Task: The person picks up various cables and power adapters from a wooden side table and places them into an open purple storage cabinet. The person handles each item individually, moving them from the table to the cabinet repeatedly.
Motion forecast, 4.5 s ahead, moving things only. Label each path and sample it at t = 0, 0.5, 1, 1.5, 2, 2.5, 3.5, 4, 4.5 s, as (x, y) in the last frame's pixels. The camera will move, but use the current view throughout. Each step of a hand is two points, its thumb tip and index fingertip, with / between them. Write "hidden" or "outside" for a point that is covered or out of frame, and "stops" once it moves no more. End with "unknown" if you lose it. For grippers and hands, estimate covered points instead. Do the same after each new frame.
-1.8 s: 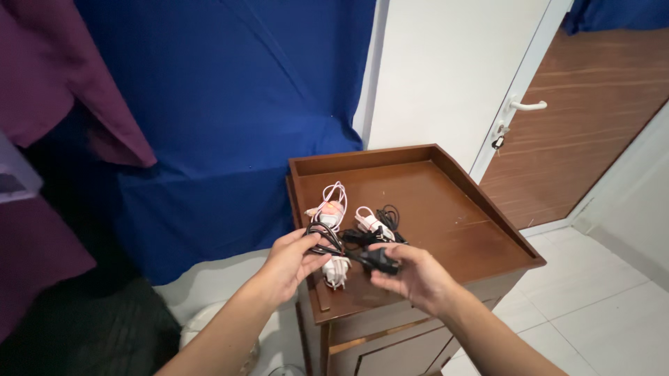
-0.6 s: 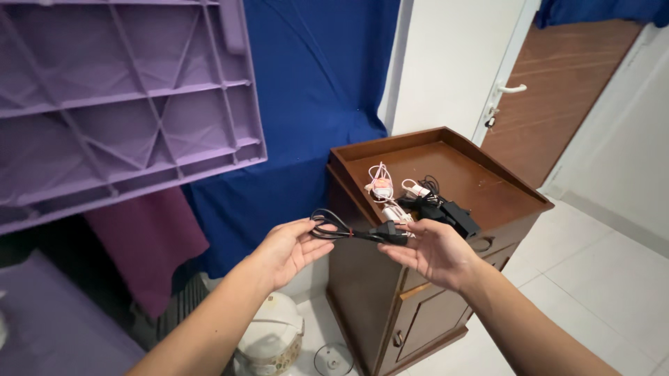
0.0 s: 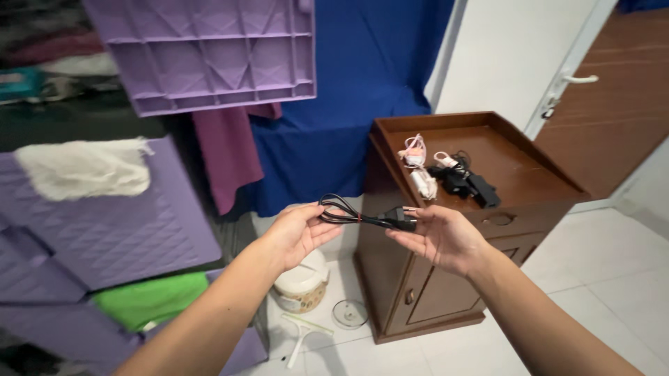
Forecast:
black power cord with red band: (365, 216) (305, 223) (167, 183) (105, 116) (95, 73) (129, 70) (112, 76) (117, 72) (112, 85)
left hand: (319, 206)/(333, 207) (254, 213)/(270, 211) (112, 182)/(134, 171) (48, 125)/(60, 102) (68, 87)/(81, 81) (90, 84)/(87, 70) (95, 82)/(91, 75) (89, 83)/(82, 82) (102, 104)/(97, 94)
right hand: (418, 210)/(403, 214) (362, 218)/(346, 216) (229, 180)/(223, 172) (167, 117)/(172, 117) (108, 61)/(136, 62) (128, 74)/(154, 65) (111, 64)/(130, 68) (138, 70)/(158, 70) (129, 78)/(131, 63)

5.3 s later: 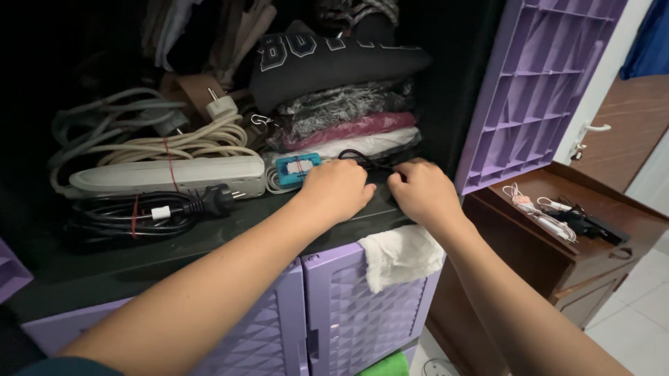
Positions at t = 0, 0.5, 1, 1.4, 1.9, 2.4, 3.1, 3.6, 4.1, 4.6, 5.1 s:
black square power adapter with bundled cable: (572, 220) (572, 220) (572, 220) (572, 220) (572, 220) (572, 220) (572, 220) (572, 220) (572, 220) (574, 207) (604, 199)
left hand: (373, 190)/(354, 187) (432, 219)/(404, 175) (518, 275)/(476, 222) (623, 315)/(562, 258) outside/(628, 299) outside/(631, 261) (603, 249)/(569, 224) (583, 241)/(551, 222) (577, 238)/(544, 226) (578, 234)/(551, 230) (554, 192)/(554, 204)
right hand: (395, 175)/(396, 171) (419, 230)/(416, 186) (519, 279)/(536, 227) (622, 318)/(642, 268) outside outside (604, 254)/(608, 228) (577, 251)/(577, 226) (551, 233)/(560, 217) (565, 220)/(571, 221) (592, 220)/(598, 198)

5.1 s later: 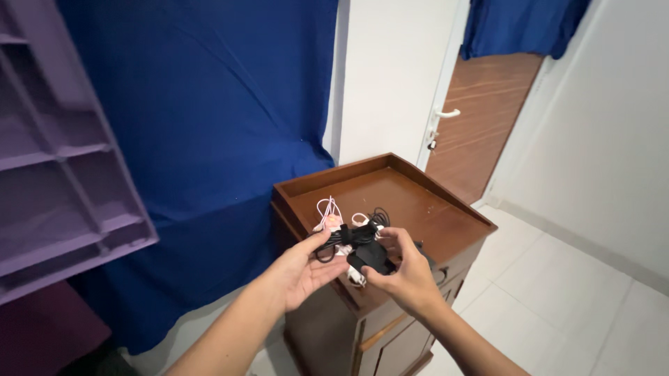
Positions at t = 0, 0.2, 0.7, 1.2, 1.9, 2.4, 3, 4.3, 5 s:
black square power adapter with bundled cable: (361, 249) (353, 266) (349, 314) outside outside outside outside outside hidden
left hand: (325, 230)/(337, 241) (318, 250)/(327, 257) (311, 284)/(322, 284) (304, 339)/(327, 336) outside outside outside outside unknown
right hand: (364, 270)/(379, 233) (361, 290)/(373, 246) (395, 308)/(388, 308) (435, 369)/(406, 353) outside outside outside outside outside

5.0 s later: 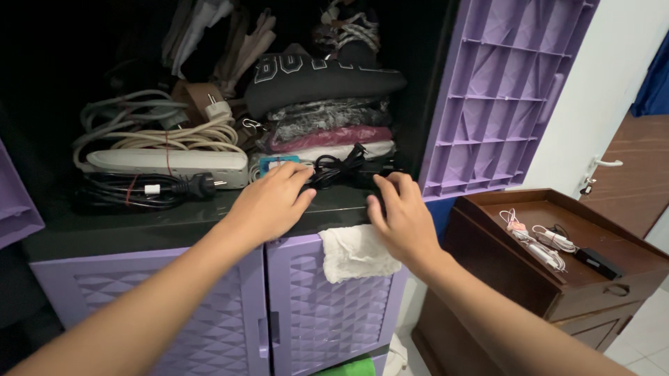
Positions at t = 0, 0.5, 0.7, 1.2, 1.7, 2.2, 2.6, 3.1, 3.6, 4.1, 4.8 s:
white charger with strapped cable: (545, 254) (545, 254) (545, 254) (545, 254) (545, 254) (545, 254) (545, 254) (545, 254) (545, 254) (532, 257) (550, 240)
left hand: (312, 194)/(307, 170) (332, 219)/(312, 172) (353, 226)/(335, 178) (445, 236)/(433, 186) unknown
right hand: (371, 200)/(378, 177) (359, 226)/(378, 183) (372, 232)/(391, 191) (456, 248)/(477, 205) (555, 269)/(581, 227) (614, 307)/(637, 271) (598, 295)/(617, 266) (563, 282)/(575, 263) (539, 269)/(544, 258) (520, 268)/(524, 272) (546, 261)/(541, 241)

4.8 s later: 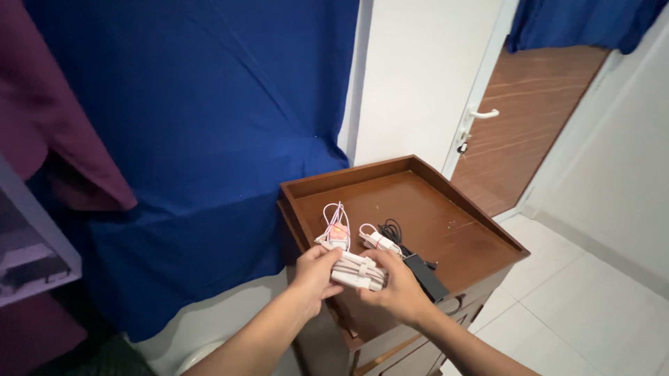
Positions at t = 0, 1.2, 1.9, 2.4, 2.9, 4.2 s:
white charger with strapped cable: (356, 270) (331, 305) outside outside outside hidden
left hand: (340, 250)/(342, 254) (313, 271)/(320, 275) (298, 342)/(309, 343) outside outside outside
right hand: (362, 294)/(363, 259) (363, 299)/(345, 289) outside/(373, 368) outside outside outside

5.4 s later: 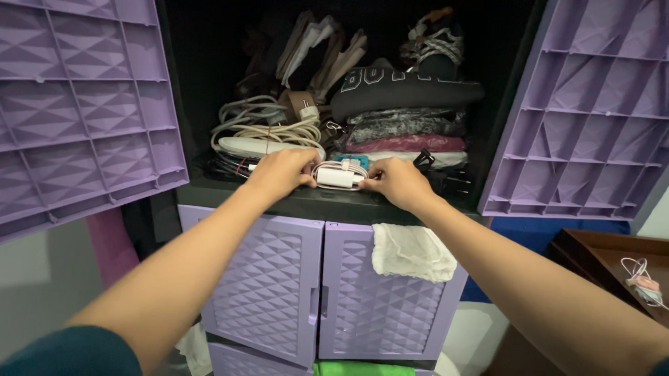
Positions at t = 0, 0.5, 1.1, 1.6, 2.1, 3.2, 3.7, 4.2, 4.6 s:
left hand: (316, 185)/(314, 167) (314, 184)/(321, 168) (345, 210)/(344, 182) (359, 232)/(348, 188) (431, 264)/(420, 217) outside outside outside outside/(661, 295)
right hand: (362, 187)/(372, 179) (370, 190)/(380, 173) (391, 194)/(411, 179) (392, 231)/(412, 189) (443, 273)/(466, 227) outside outside outside outside

